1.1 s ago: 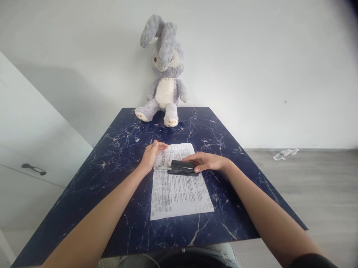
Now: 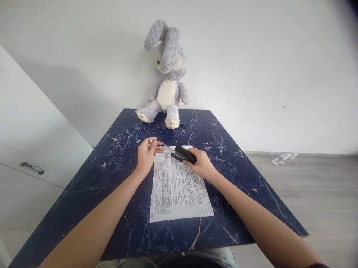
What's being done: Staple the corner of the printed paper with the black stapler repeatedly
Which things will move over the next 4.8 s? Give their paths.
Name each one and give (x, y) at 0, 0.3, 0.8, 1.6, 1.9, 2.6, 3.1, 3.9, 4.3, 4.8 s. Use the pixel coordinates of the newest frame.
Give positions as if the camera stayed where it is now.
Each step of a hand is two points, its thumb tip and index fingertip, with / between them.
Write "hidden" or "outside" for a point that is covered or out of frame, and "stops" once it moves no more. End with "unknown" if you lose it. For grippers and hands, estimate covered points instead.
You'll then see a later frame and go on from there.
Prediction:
black stapler: (184, 156) (180, 161) (183, 162) (183, 162) (181, 161) (182, 161) (182, 161) (201, 145) (204, 154) (205, 160)
printed paper: (180, 185) (180, 185) (180, 185) (180, 185) (180, 185) (180, 185) (180, 185) (177, 180) (175, 175) (174, 178)
small strip of staples: (139, 141) (139, 141) (139, 141) (153, 147) hidden hidden hidden hidden hidden hidden
small strip of staples: hidden hidden (195, 144) (208, 144) stops
left hand: (158, 142)/(159, 141) (172, 157)/(171, 156) (154, 145)/(155, 147) (151, 141)/(153, 141) (164, 147)/(168, 146) (172, 160)/(175, 157) (167, 161)/(170, 156) (169, 153)/(166, 146) (162, 150)/(162, 148) (164, 149)/(164, 148)
right hand: (186, 162)/(184, 158) (179, 167)/(176, 153) (198, 146)/(197, 147) (191, 152)/(188, 149) (182, 165)/(179, 157) (183, 165)/(180, 157) (185, 164)/(181, 157) (201, 149)/(199, 142) (205, 159)/(200, 154) (202, 163)/(197, 158)

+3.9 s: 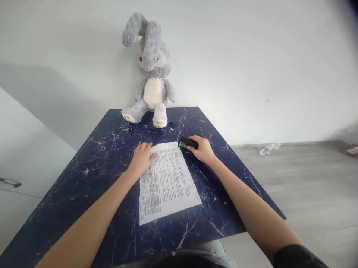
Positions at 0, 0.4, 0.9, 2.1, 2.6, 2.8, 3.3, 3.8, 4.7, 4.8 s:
black stapler: (188, 144) (191, 152) (192, 158) (204, 155) (169, 161) (203, 169) (179, 168) (146, 173) (175, 171) (174, 171)
printed paper: (166, 180) (163, 176) (162, 179) (163, 182) (169, 186) (198, 186) (175, 188) (140, 195) (168, 190) (168, 190)
small strip of staples: (195, 141) (195, 141) (195, 141) (195, 141) (195, 141) (195, 141) (164, 144) (130, 146) stops
left hand: (156, 153)/(154, 147) (148, 151)/(148, 149) (150, 150)/(151, 149) (152, 153)/(153, 149) (137, 145)/(143, 144) (138, 146)/(144, 144) (117, 145)/(122, 137) (97, 147)/(98, 139) (154, 149)/(158, 151) (153, 148)/(158, 151)
right hand: (188, 147)/(186, 141) (192, 157)/(187, 152) (188, 161)/(183, 157) (198, 155)/(201, 153) (169, 166)/(171, 164) (203, 154)/(199, 156) (162, 149)/(158, 142) (139, 154)/(134, 144) (184, 175)/(171, 167) (185, 175)/(172, 167)

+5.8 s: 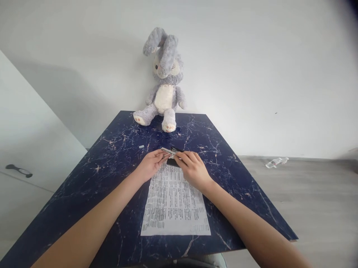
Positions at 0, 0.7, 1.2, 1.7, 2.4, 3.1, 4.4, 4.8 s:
black stapler: (175, 158) (174, 166) (180, 169) (177, 168) (179, 166) (179, 166) (182, 166) (177, 172)
left hand: (164, 151)/(166, 150) (173, 169)/(175, 167) (140, 148)/(143, 148) (166, 163)/(169, 164) (168, 167)/(170, 167) (160, 150)/(163, 146) (164, 169)/(169, 167) (170, 172)/(169, 169)
right hand: (183, 163)/(174, 158) (178, 169)/(170, 167) (208, 148)/(206, 146) (180, 175)/(178, 168) (182, 172)/(181, 167) (182, 173)/(183, 168) (184, 171)/(185, 168) (178, 179)/(176, 174)

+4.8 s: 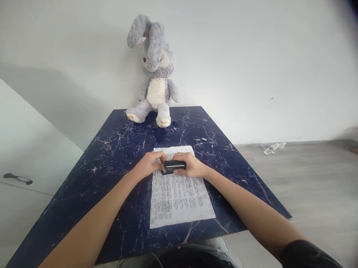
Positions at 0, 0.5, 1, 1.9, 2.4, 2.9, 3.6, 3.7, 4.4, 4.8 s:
black stapler: (174, 167) (187, 156) (196, 155) (188, 167) (189, 167) (191, 168) (192, 168) (192, 167) (189, 166) (188, 167)
printed paper: (180, 187) (176, 186) (173, 181) (167, 181) (164, 180) stops
left hand: (166, 167)/(166, 164) (162, 157)/(165, 151) (156, 152)/(158, 148) (154, 151)/(157, 148) stops
right hand: (174, 173)/(173, 168) (189, 159)/(188, 156) (197, 162)/(195, 158) (180, 161)/(183, 168) (181, 163)/(185, 167) (183, 159)/(189, 166) (185, 159)/(194, 167) (185, 160)/(195, 166) (183, 157)/(193, 163) (180, 159)/(190, 168)

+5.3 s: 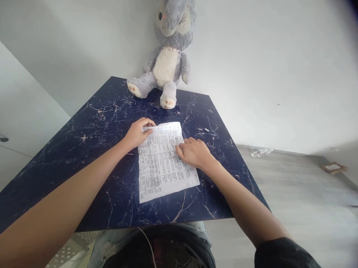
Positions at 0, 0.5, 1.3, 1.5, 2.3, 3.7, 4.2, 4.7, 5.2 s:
black stapler: (186, 153) (187, 154) (165, 147) (186, 152) (163, 155) (175, 153) (172, 152) (169, 141) (168, 138)
printed paper: (165, 161) (165, 165) (167, 169) (188, 173) (158, 174) (175, 165) stops
left hand: (152, 131)/(155, 128) (152, 132)/(156, 129) (146, 125)/(149, 128) (147, 126)/(149, 129) (117, 113)/(121, 113) (157, 140)/(165, 136) (151, 123)/(156, 125) (153, 121)/(157, 121) (160, 128)/(164, 128)
right hand: (177, 147)/(184, 153) (181, 153)/(185, 158) (166, 151)/(167, 149) (186, 157)/(189, 156) (154, 132)/(152, 124) (192, 163)/(176, 145) (186, 163)/(172, 144) (173, 147)/(166, 135) (175, 140)/(162, 132)

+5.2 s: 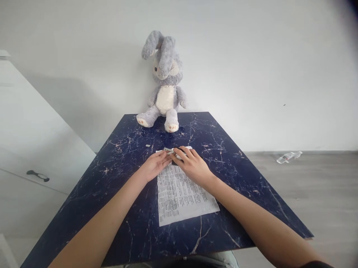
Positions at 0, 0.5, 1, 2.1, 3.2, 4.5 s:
black stapler: (177, 159) (177, 160) (183, 161) (186, 167) (181, 162) (181, 170)
left hand: (167, 153)/(171, 152) (170, 155)/(172, 155) (165, 151)/(164, 154) (149, 151)/(152, 147) (171, 160)/(173, 159) (175, 167)/(177, 165)
right hand: (182, 161)/(170, 156) (183, 162)/(170, 159) (190, 168)/(181, 162) (212, 145)/(207, 145) (182, 167)/(183, 164) (181, 175)/(176, 172)

